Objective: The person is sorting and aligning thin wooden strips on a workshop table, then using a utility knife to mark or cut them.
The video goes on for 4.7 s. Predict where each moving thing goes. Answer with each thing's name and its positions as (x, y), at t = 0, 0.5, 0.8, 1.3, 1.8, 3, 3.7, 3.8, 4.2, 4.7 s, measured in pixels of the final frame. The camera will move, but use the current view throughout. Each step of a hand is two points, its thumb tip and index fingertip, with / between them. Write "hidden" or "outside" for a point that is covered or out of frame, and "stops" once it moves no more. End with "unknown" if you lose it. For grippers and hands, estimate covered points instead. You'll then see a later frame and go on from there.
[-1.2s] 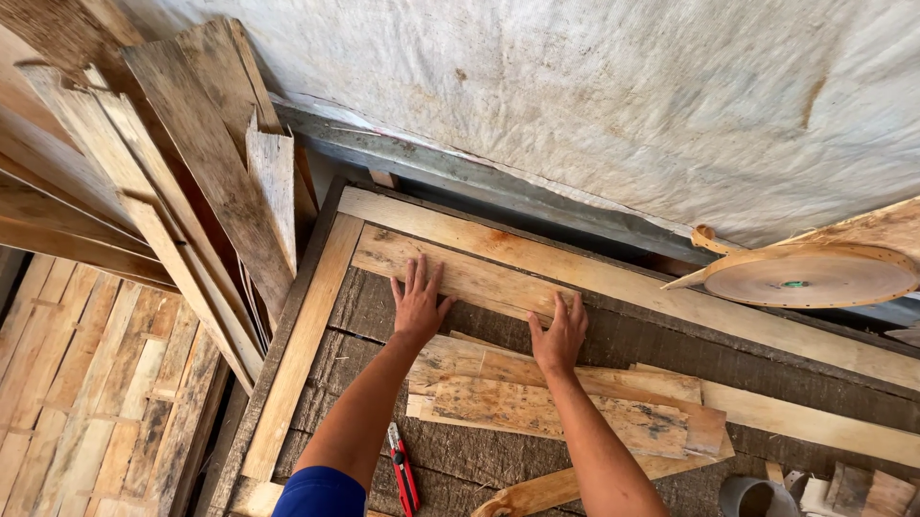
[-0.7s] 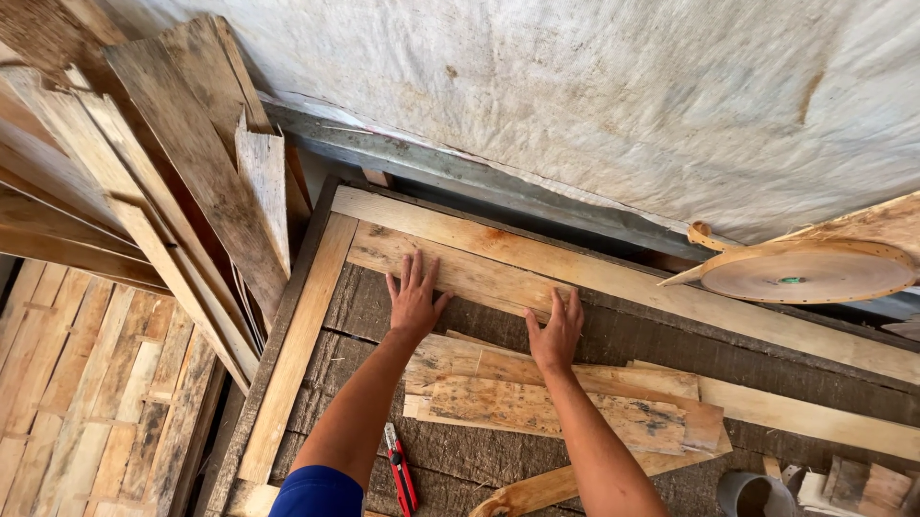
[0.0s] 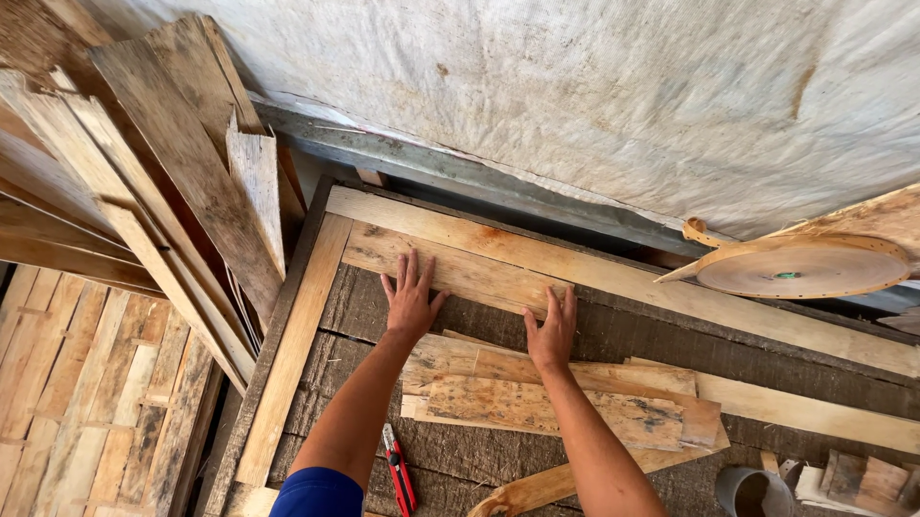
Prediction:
left hand: (449, 292)/(432, 255) (447, 291)/(431, 255) (447, 290)/(431, 254) (448, 289)/(431, 253) (450, 291)/(430, 254) (456, 315)/(436, 280) (459, 314)/(440, 278) (459, 315)/(441, 278) (459, 314)/(440, 277) (465, 326)/(443, 285)
right hand: (524, 309)/(549, 287) (523, 309)/(549, 287) (523, 309)/(548, 286) (524, 308)/(549, 284) (544, 313)/(558, 287) (552, 321)/(568, 303) (548, 320)/(564, 300) (547, 321)/(564, 300) (546, 322)/(563, 300) (556, 334)/(568, 316)

